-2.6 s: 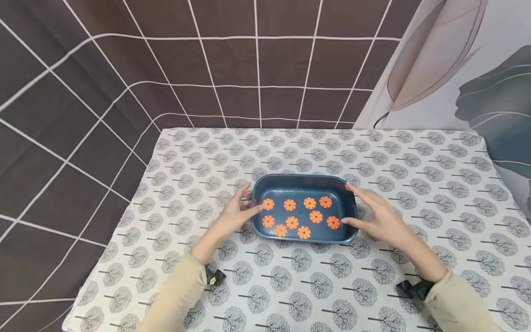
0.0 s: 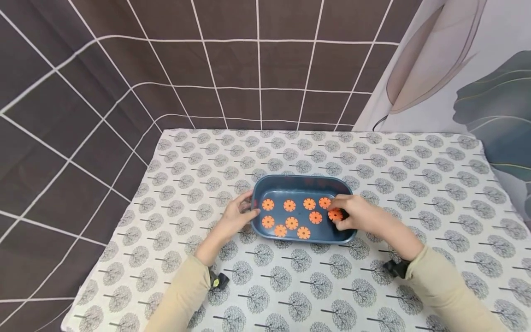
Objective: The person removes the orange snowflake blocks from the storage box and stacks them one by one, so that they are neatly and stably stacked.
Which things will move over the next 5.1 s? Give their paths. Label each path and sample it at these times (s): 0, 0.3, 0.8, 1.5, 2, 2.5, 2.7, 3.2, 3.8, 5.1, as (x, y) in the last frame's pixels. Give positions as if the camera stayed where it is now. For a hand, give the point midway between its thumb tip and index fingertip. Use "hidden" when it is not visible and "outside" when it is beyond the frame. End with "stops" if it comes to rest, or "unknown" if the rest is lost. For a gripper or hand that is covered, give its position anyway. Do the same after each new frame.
orange snowflake block: (335, 215) (339, 209) (360, 210) (366, 218) (364, 220) stops
right hand: (336, 218) (342, 212) (363, 211) (370, 220) (366, 222) (367, 222) (366, 221) (365, 201) (346, 197) (326, 207)

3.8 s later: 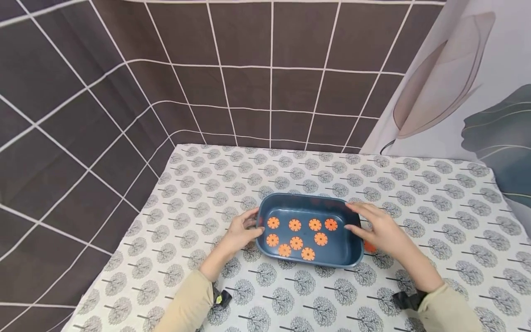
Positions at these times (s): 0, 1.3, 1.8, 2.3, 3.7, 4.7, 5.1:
orange snowflake block: (331, 224) (329, 224) (328, 224) (327, 224) (341, 225) (373, 237) (372, 239)
right hand: (352, 217) (331, 226) (333, 225) (331, 225) (342, 229) (374, 239) (372, 243)

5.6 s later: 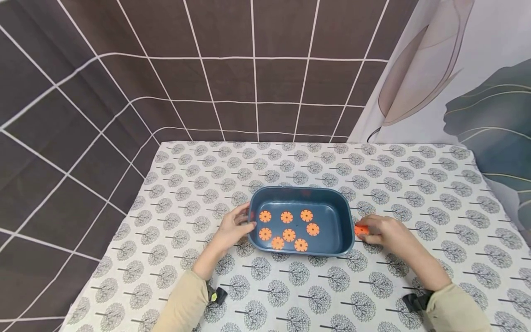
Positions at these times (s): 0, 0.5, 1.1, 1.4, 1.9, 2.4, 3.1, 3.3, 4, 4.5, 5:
right hand: (362, 233) (363, 234) (362, 235) (363, 232) (361, 218) (348, 215) (321, 225) (317, 228) (313, 231) stops

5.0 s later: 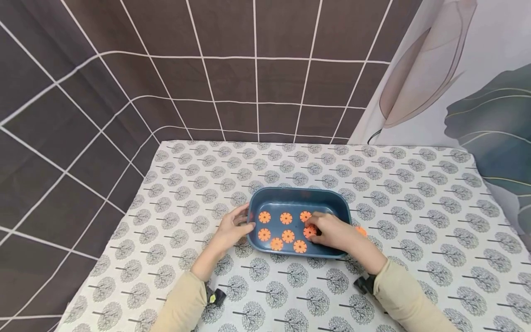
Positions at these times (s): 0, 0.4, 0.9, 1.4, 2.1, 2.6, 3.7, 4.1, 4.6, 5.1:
orange snowflake block: (309, 231) (308, 228) (324, 221) (344, 217) (362, 223) (361, 230) stops
right hand: (310, 234) (309, 230) (326, 222) (349, 220) (367, 226) (366, 232) (363, 233) (364, 227) (358, 212) (336, 204)

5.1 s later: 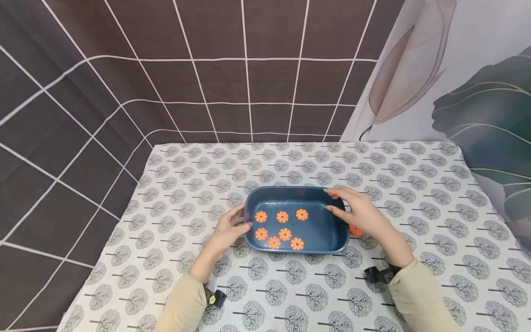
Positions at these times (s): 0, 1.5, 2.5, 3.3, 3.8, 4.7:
orange snowflake block: (302, 214) (302, 214) (303, 214) (316, 208) (332, 210) (358, 217)
right hand: (331, 200) (304, 216) (304, 217) (317, 210) (334, 212) (361, 221)

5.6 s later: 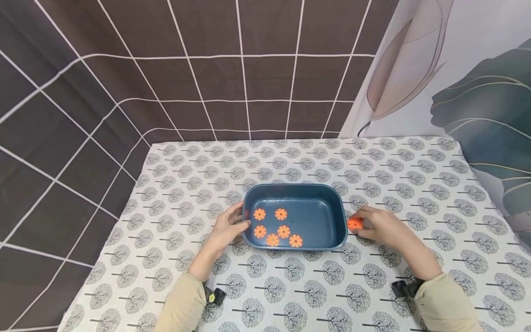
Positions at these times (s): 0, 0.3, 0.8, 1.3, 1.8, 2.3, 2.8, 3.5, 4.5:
right hand: (358, 227) (357, 226) (357, 226) (356, 216) (334, 211) (306, 225) (297, 239) (295, 242) (302, 236)

